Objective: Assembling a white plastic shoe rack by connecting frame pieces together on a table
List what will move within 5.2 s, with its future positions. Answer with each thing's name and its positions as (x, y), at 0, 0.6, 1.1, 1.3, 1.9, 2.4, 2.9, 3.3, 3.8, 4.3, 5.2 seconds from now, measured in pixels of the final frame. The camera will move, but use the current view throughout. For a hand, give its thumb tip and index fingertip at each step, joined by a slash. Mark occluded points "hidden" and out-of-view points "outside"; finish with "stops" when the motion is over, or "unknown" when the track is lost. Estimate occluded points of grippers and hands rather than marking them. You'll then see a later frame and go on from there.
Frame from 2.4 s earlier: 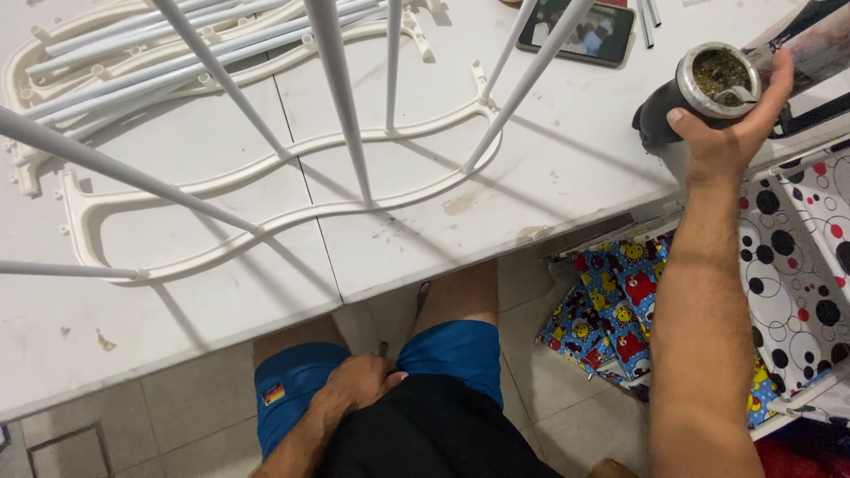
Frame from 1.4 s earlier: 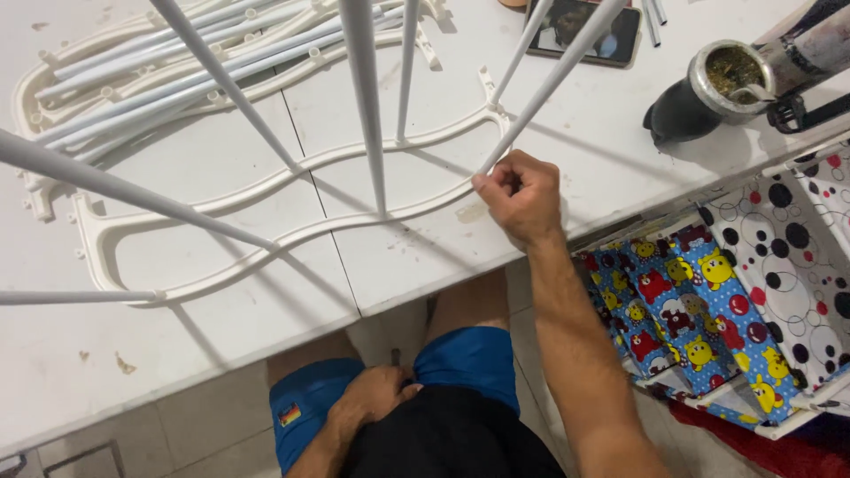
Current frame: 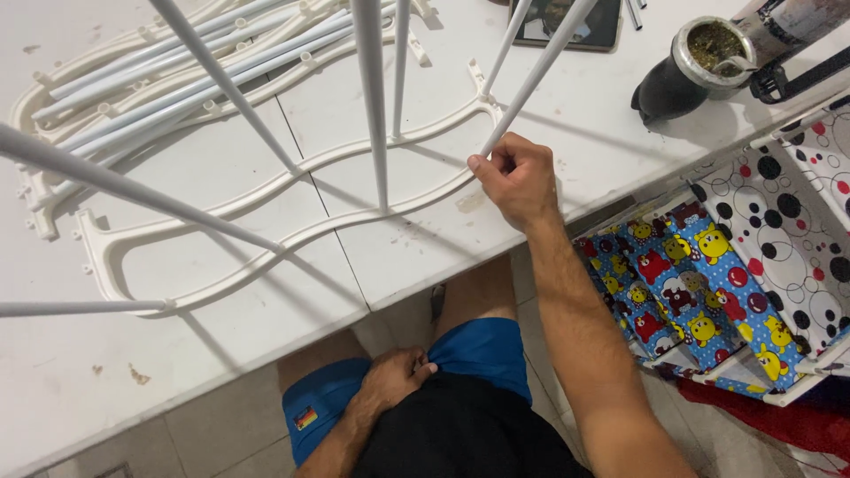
white wavy plastic side frame: (212, 69) (212, 69) (212, 69) (212, 69) (212, 69) (212, 69) (212, 69) (212, 69) (212, 69) (212, 69) (242, 17)
white rack frame with upright rods: (303, 202) (301, 202) (302, 200) (300, 202) (325, 189) (337, 199) (337, 199) (337, 199) (317, 198) (274, 235) (274, 235)
left hand: (433, 368)/(424, 371) (430, 369)/(420, 375) (427, 370)/(420, 373) (428, 370)/(420, 375) (377, 374)/(372, 368) outside (62, 94)/(63, 68) outside outside outside outside
right hand: (473, 159)/(500, 176) (469, 165)/(489, 163) (461, 162)/(478, 148) (461, 163)/(478, 149) (475, 168)/(488, 146) (478, 170)/(508, 121) (617, 310)/(612, 269) (786, 15)/outside (488, 44)/(484, 24) (383, 24)/(359, 7) outside

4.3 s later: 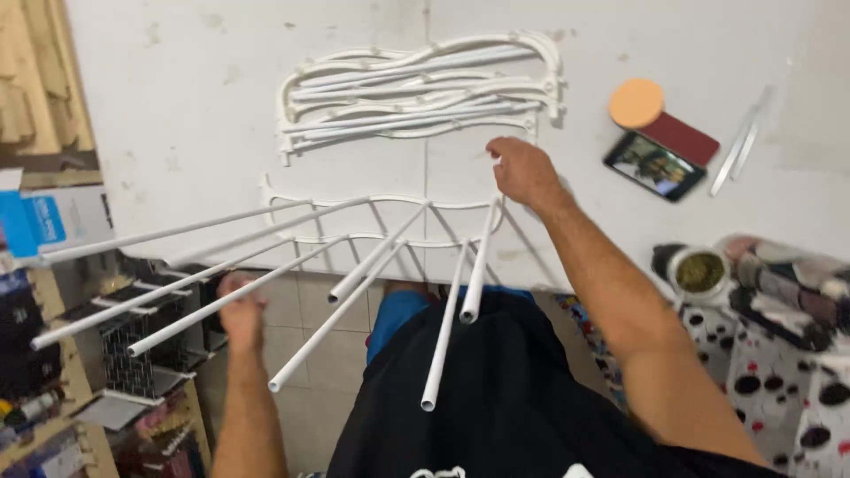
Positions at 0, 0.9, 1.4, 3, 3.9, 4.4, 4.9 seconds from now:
white wavy plastic side frame: (422, 80) (425, 81) (415, 73) (339, 44) (240, 245) stops
left hand: (246, 283)/(231, 277) (352, 361)/(353, 355) (361, 361)/(356, 352) (36, 304)/(47, 285) outside/(23, 344) outside/(37, 344) outside/(43, 343)
right hand: (496, 166)/(489, 146) (437, 108)/(441, 109) (433, 103)/(432, 103) (387, 13)/(414, 36) (273, 181)/(324, 196) (282, 190)/(323, 205) (260, 201)/(310, 206)

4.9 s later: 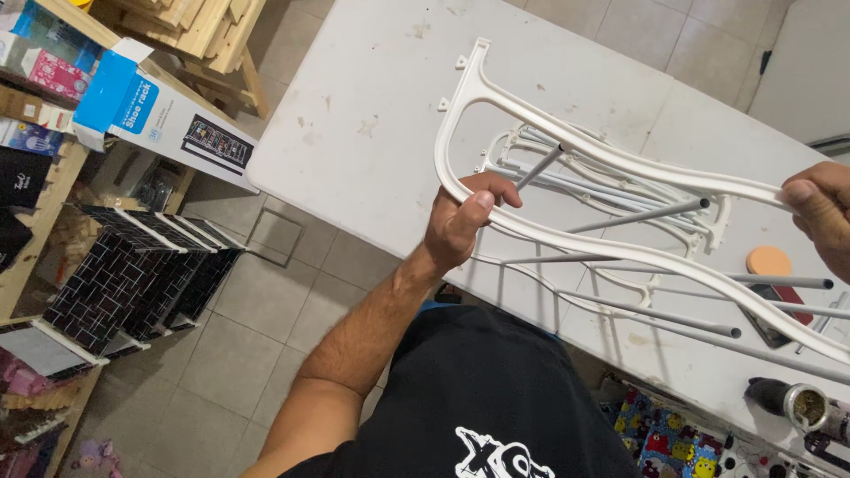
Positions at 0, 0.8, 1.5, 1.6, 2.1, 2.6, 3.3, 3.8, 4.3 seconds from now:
white wavy plastic side frame: (657, 215) (651, 216) (652, 219) (654, 218) (646, 215) (655, 211) (663, 211) (659, 214) (672, 229)
left hand: (486, 196)/(516, 208) (556, 171)/(602, 155) (577, 130)/(594, 164) (581, 135)/(596, 172) (528, 115)/(556, 102) (606, 267)/(630, 228) (619, 268)/(607, 261) (606, 273)/(633, 245) (704, 210)/(713, 214)
right hand: (791, 183)/(782, 206) (781, 187)/(778, 215) (772, 188)/(768, 216) (769, 191)/(765, 218) (766, 187)/(764, 209) (769, 181)/(766, 207) (766, 181)/(759, 203) (768, 184)/(762, 208) (757, 194)/(756, 220)

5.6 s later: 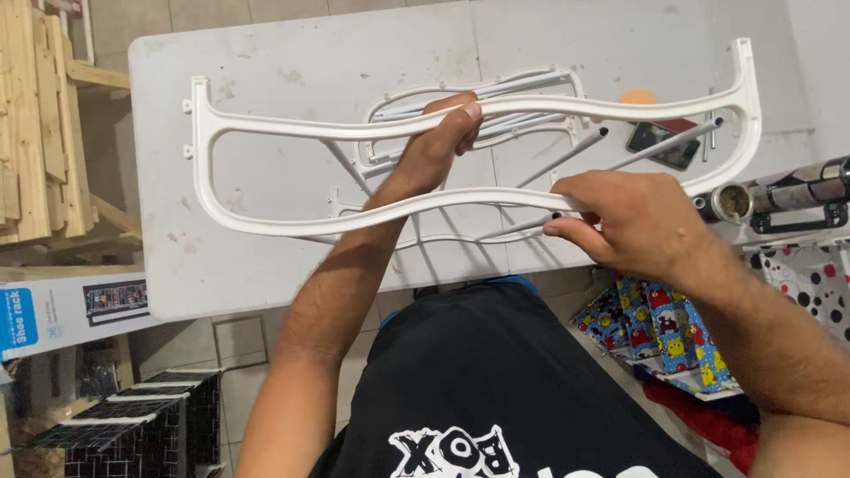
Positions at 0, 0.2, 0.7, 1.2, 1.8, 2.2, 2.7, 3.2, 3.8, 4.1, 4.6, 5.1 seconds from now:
white wavy plastic side frame: (478, 150) (481, 149) (476, 150) (475, 151) (462, 152) (466, 155) (469, 156) (468, 155) (442, 157) (460, 154) (482, 155) (505, 152)
left hand: (473, 112)/(466, 139) (422, 154)/(442, 131) (557, 231)/(572, 213) (559, 219)/(557, 222) (555, 202)/(543, 229) (566, 145)/(582, 117) (590, 135)/(591, 146) (585, 130)/(592, 135) (580, 136)/(586, 141) (503, 269)/(514, 272) (671, 211)/(668, 206) (687, 203)/(681, 198)
right hand: (549, 227)/(559, 193) (543, 228)/(563, 200) (556, 214)/(576, 202) (561, 210)/(577, 203) (555, 239)/(553, 194) (612, 132)/(596, 103) (616, 129)/(600, 105) (617, 131)/(592, 106) (600, 127)/(581, 105) (644, 114)/(629, 87) (700, 207)/(661, 187) (705, 202)/(681, 187)

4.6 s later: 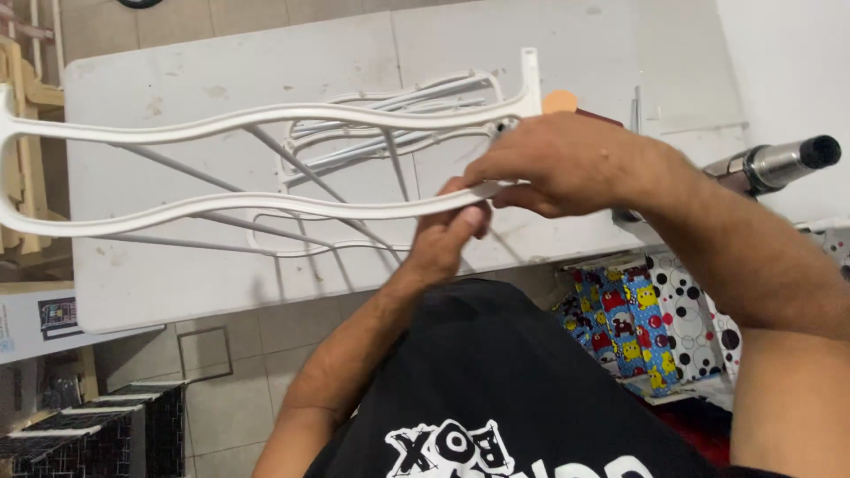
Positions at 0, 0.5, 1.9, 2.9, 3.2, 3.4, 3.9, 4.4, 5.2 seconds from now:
white wavy plastic side frame: (259, 159) (273, 156) (274, 135) (263, 126) (261, 134) (264, 139) (267, 138) (262, 139) (252, 129)
left hand: (479, 209)/(484, 205) (490, 201)/(491, 197) (477, 197)/(479, 188) (467, 184)/(471, 203) (416, 182)/(429, 180) (396, 145)/(365, 119) (380, 116)/(394, 102) (362, 112)/(389, 101) (359, 87)/(380, 110)
right hand: (498, 205)/(462, 186) (496, 200)/(479, 185) (497, 194)/(504, 178) (482, 178)/(460, 171) (501, 137)/(481, 123) (481, 102)/(467, 79) (481, 87)/(456, 71) (553, 82)/(474, 84) (479, 120)/(478, 115)

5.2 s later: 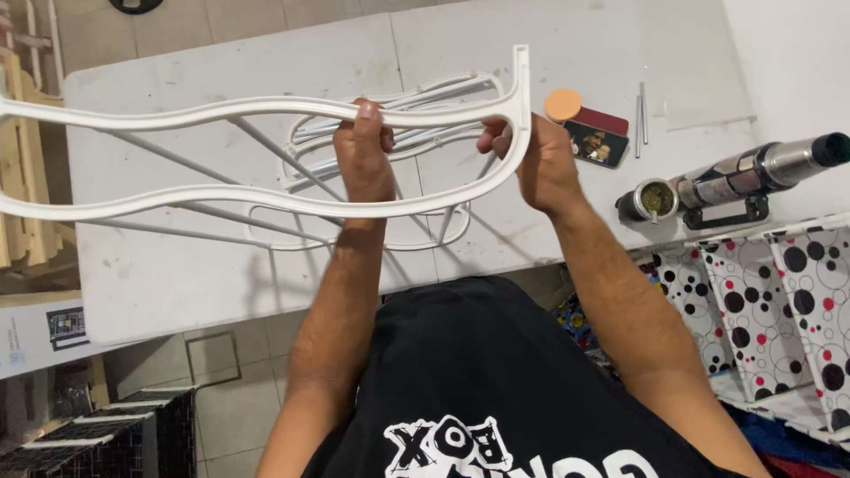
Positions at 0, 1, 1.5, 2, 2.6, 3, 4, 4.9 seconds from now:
white wavy plastic side frame: (259, 151) (263, 134) (253, 129) (262, 138) (255, 138) (253, 139) (237, 143) (233, 129)
left hand: (366, 105)/(387, 126) (371, 89)/(382, 117) (371, 84)/(383, 112) (371, 92)/(386, 121) (364, 95)/(378, 123) (358, 96)/(375, 121) (339, 101)/(352, 129) (433, 77)/(470, 83)
right hand: (488, 134)/(486, 128) (495, 120)/(489, 112) (495, 112)/(484, 106) (479, 126)/(472, 134) (498, 110)/(471, 85) (488, 109)/(460, 100) (501, 98)/(469, 130) (493, 88)/(484, 106)

